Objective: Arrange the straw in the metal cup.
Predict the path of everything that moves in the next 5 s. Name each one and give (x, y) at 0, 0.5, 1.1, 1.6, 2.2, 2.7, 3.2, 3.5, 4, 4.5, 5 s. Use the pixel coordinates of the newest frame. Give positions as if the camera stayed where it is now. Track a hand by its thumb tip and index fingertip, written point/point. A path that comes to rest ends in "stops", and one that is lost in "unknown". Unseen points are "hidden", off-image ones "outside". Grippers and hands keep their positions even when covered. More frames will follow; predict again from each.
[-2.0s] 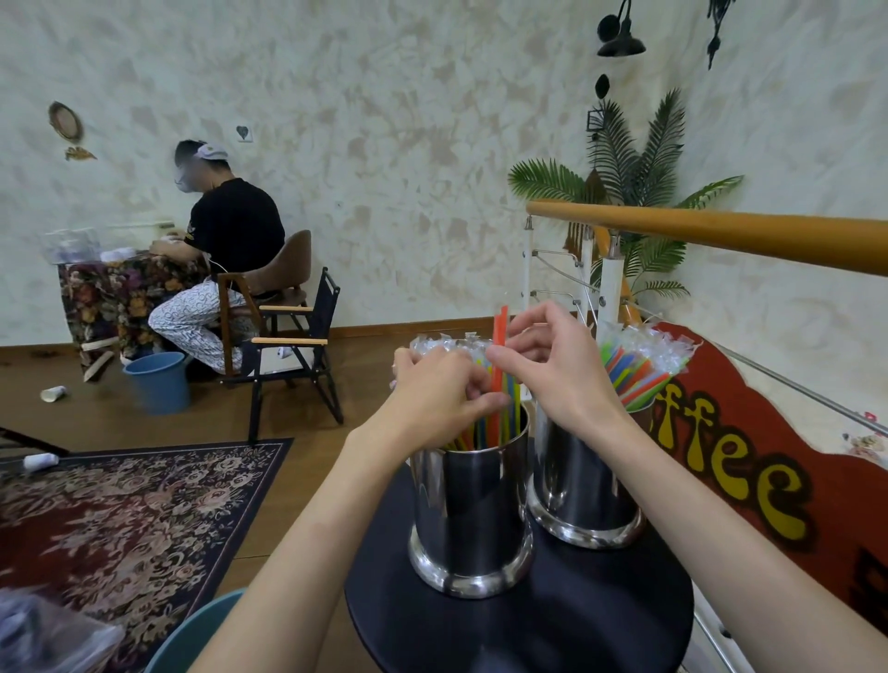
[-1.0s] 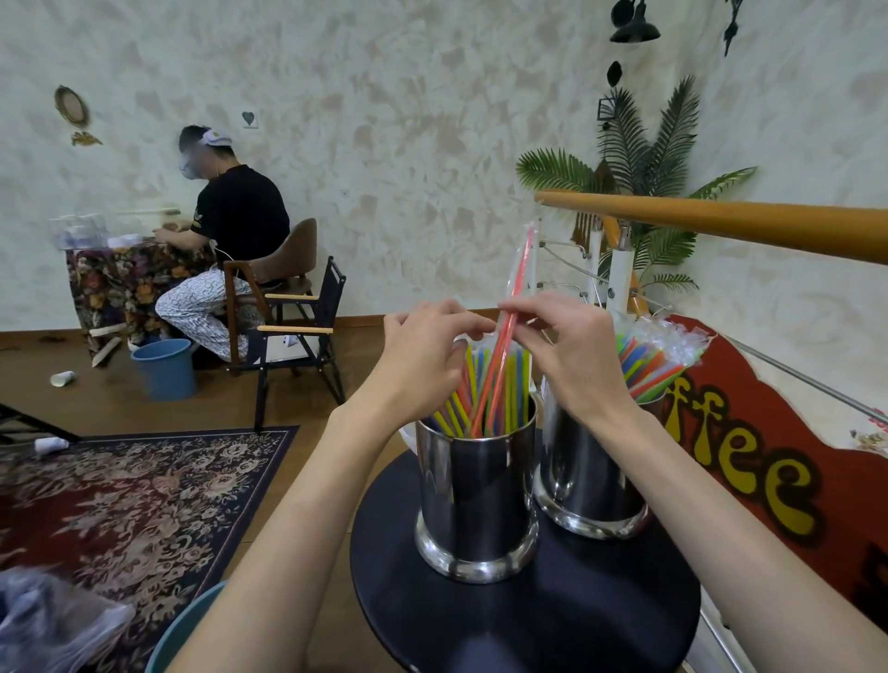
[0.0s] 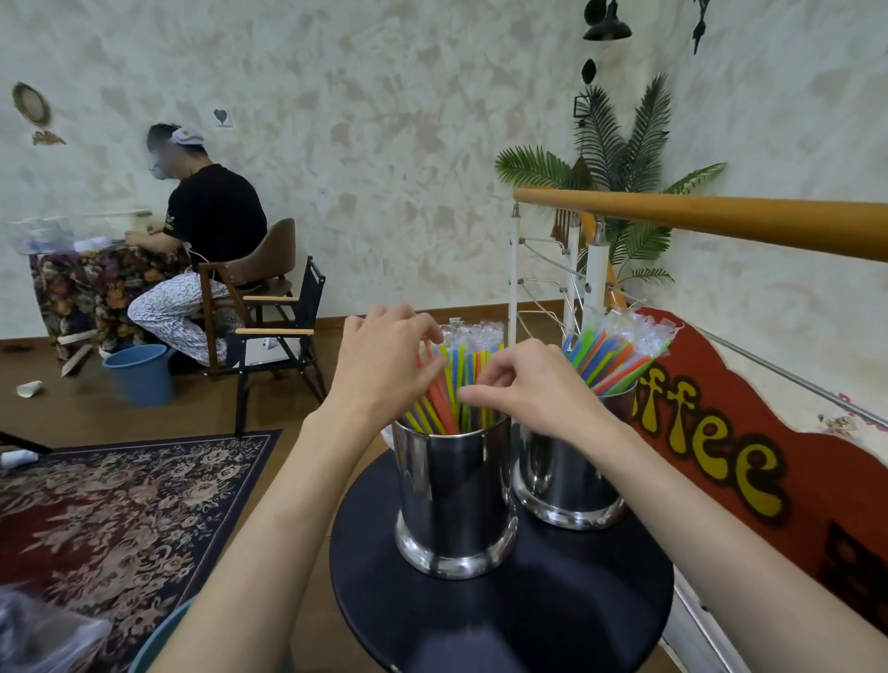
blue and yellow wrapped straws: hidden hidden hidden hidden (498, 380) (490, 352) (458, 323) (477, 317) (474, 354) (473, 395) hidden
bunch of colorful wrapped straws: (452, 389) (459, 389) (464, 393) (467, 392) (466, 391) (459, 394) (449, 396) (449, 396) (449, 396) (457, 392) (473, 392)
left hand: (448, 347)/(441, 330) (476, 362)/(459, 329) (469, 378)/(459, 325) (506, 380)/(477, 328) (490, 380)/(474, 296) (503, 371)/(489, 385) (458, 296)/(466, 320) (443, 291)/(467, 331) (432, 278)/(438, 266) (443, 347)/(451, 332) (504, 374)/(480, 339)
right hand: (454, 392)/(480, 397) (491, 366)/(517, 345) (495, 374)/(505, 369) (485, 380)/(497, 360) (485, 350)/(493, 343) (481, 318)/(499, 311) (480, 357)/(447, 346) (475, 333)/(463, 306) (451, 335)/(489, 368) (482, 375)/(505, 384) (484, 394)/(513, 377)

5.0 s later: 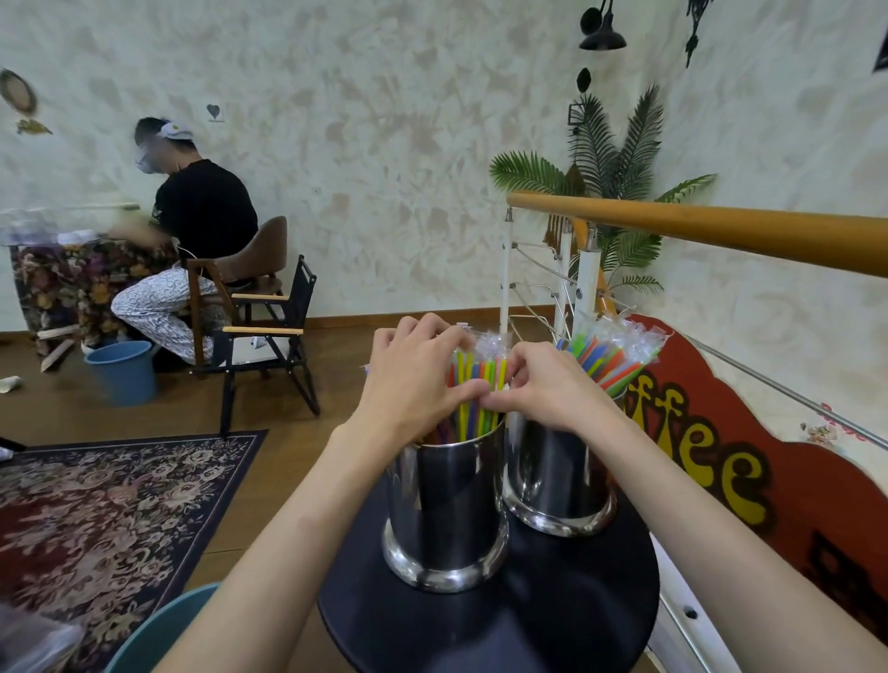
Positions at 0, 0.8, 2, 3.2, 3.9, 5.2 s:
red wrapped straw: hidden hidden (479, 399) (479, 318) hidden hidden
bunch of colorful wrapped straws: (462, 395) (447, 397) (451, 398) (433, 394) (447, 394) (444, 398)
left hand: (494, 378)/(470, 342) (435, 363)/(418, 325) (473, 371)/(458, 367) (412, 326)/(425, 313) (444, 337)/(441, 313) (466, 367)/(456, 337)
right hand: (474, 398)/(503, 381) (478, 397)/(503, 384) (463, 399)/(477, 387) (470, 294)/(471, 274) (472, 363)/(492, 370) (448, 411)/(455, 388)

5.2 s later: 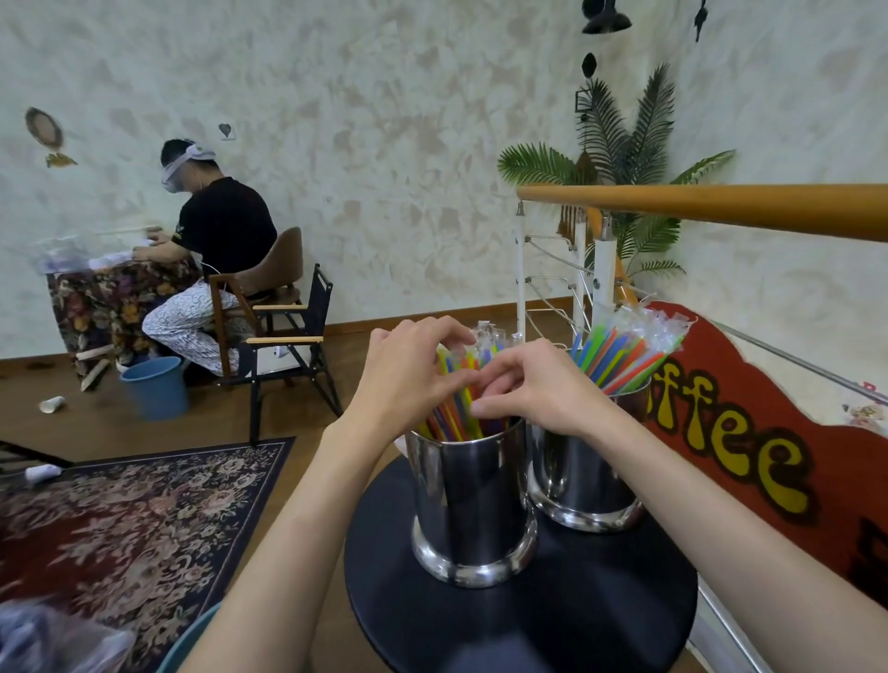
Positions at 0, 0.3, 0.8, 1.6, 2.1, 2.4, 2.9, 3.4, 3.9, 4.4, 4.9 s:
red wrapped straws: hidden hidden hidden hidden hidden (478, 391) (488, 361) (453, 324) (513, 280) (467, 388) hidden
bunch of colorful wrapped straws: (463, 398) (465, 393) (461, 390) (468, 394) (460, 393) (455, 393) (455, 394) (447, 394) (447, 394) (443, 403) (469, 394)
left hand: (484, 366)/(472, 336) (470, 372)/(463, 324) (448, 368)/(442, 332) (485, 362)/(460, 359) (474, 361)/(461, 356) (477, 357)/(464, 360) (491, 375)/(481, 372) (453, 302)/(453, 327) (426, 307)/(437, 313) (480, 315)/(468, 290) (473, 353)/(476, 335)
right hand: (469, 411)/(474, 388) (484, 392)/(509, 379) (491, 402)/(514, 385) (479, 382)/(497, 380) (460, 391)/(482, 389) (464, 392)/(485, 390) (474, 332)/(486, 332) (486, 347)/(469, 347) (492, 283)/(491, 257) (446, 385)/(479, 405) (489, 379)/(517, 397)

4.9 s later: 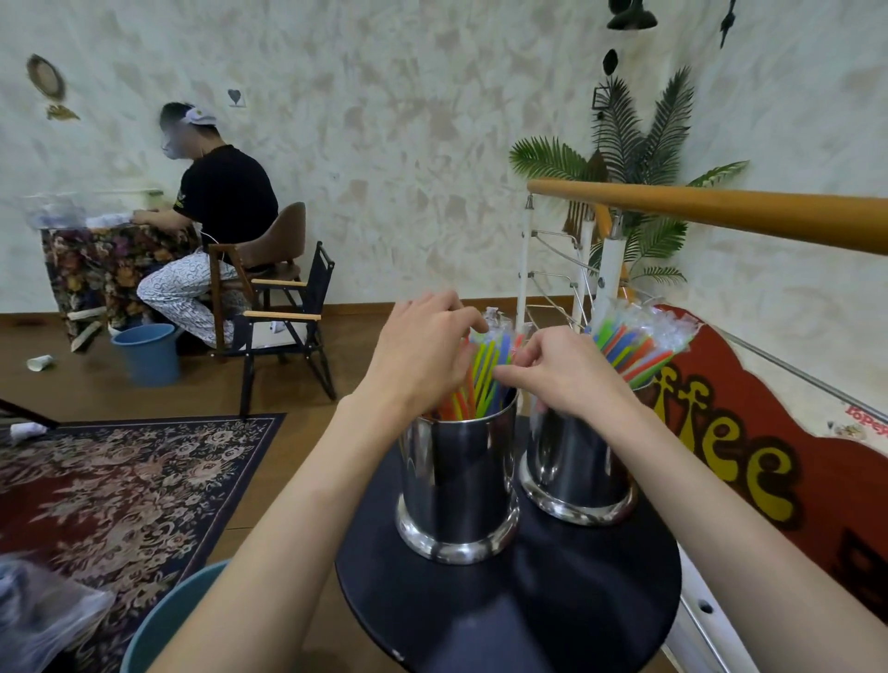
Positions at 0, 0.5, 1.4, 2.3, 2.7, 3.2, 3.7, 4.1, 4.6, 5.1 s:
thin blue straw: hidden hidden hidden hidden hidden hidden hidden hidden (464, 335) (436, 349)
bunch of colorful wrapped straws: (473, 379) (479, 376) (463, 381) (471, 377) (470, 378) (468, 375) (465, 376) (464, 377) (452, 379) (460, 374)
left hand: (480, 338)/(483, 320) (496, 351)/(482, 331) (486, 350)/(475, 316) (494, 361)/(467, 353) (482, 356)/(469, 352) (473, 352)/(466, 350) (463, 344)/(467, 349) (483, 343)/(470, 347) (473, 286)/(462, 295) (435, 313)/(427, 274)
right hand: (493, 366)/(520, 385) (493, 390)/(507, 366) (469, 373)/(482, 376) (486, 379)/(497, 375) (470, 367)/(494, 375) (479, 371)/(494, 379) (477, 368)/(485, 385) (474, 362)/(493, 375) (464, 367)/(454, 357) (509, 363)/(513, 332)

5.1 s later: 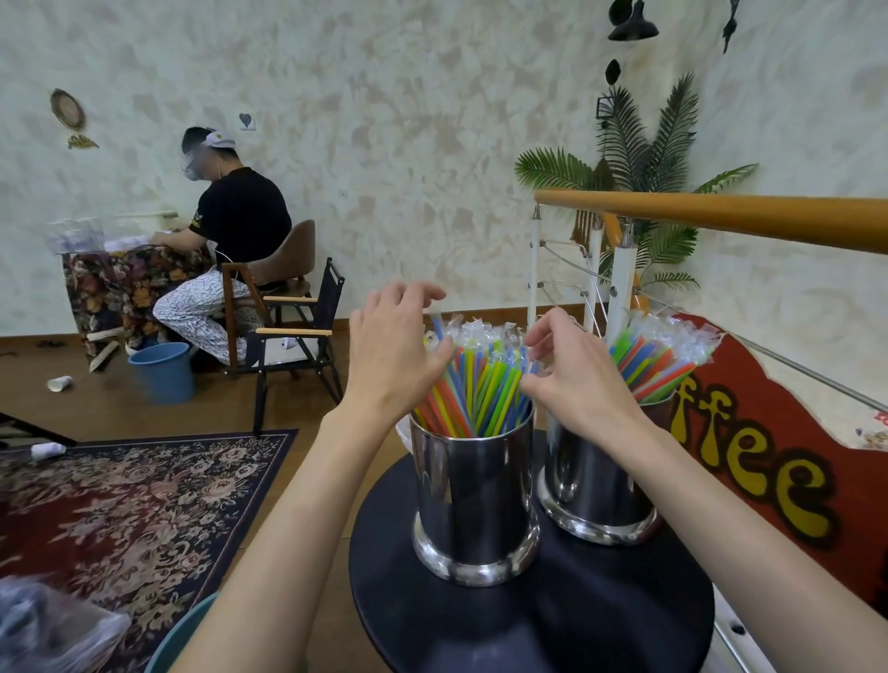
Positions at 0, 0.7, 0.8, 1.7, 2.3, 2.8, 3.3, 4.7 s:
left hand: (448, 330)/(439, 291) (507, 400)/(489, 347) (509, 407)/(490, 355) (463, 376)/(473, 337) (478, 380)/(483, 354) (495, 380)/(495, 379) (484, 372)/(476, 368) (475, 377)/(485, 362)
right hand: (524, 379)/(528, 347) (499, 406)/(512, 364) (497, 409)/(510, 366) (496, 380)/(495, 379) (496, 387)/(501, 387) (492, 397)/(504, 392) (475, 392)/(501, 395) (523, 402)/(542, 383)

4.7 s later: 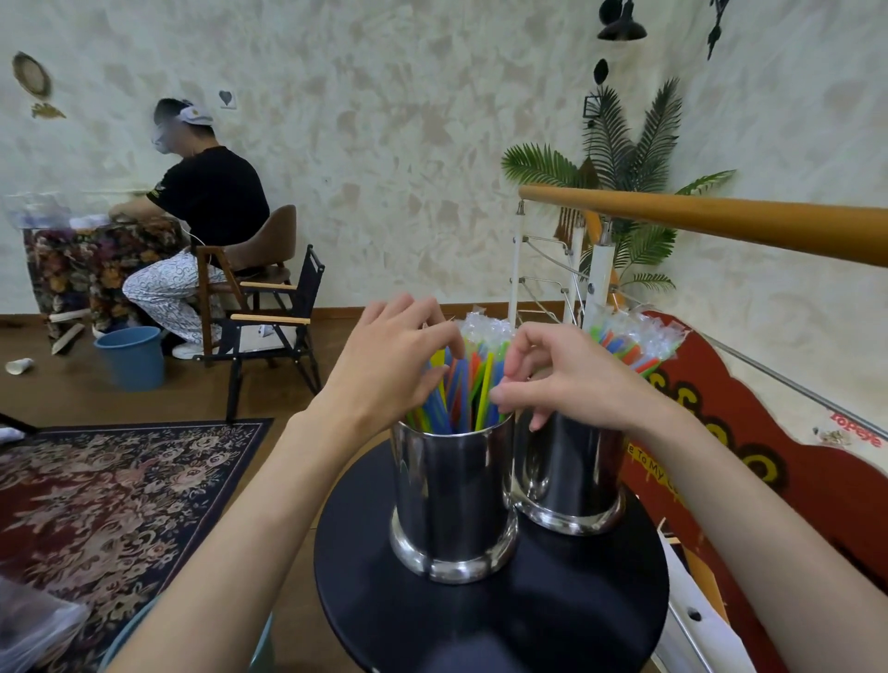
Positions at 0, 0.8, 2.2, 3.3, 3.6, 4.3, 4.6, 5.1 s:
blue wrapped straw: hidden (497, 388) (491, 381) (488, 367) (482, 362) (525, 297) (550, 290) (456, 321)
bunch of colorful wrapped straws: (459, 387) (466, 389) (461, 390) (451, 386) (448, 385) (450, 380) (458, 383) (440, 385)
left hand: (446, 367)/(456, 352) (496, 360)/(477, 337) (499, 354)/(487, 341) (489, 349)/(478, 337) (475, 362)/(468, 347) (427, 338)/(418, 279) (439, 327)/(449, 326) (444, 280)/(435, 240)
right hand: (492, 393)/(512, 374) (493, 383)/(513, 376) (489, 367)/(479, 363) (456, 396)/(475, 392) (465, 396)/(459, 370) (537, 278)/(520, 258) (543, 243)/(535, 231) (430, 375)/(468, 390)

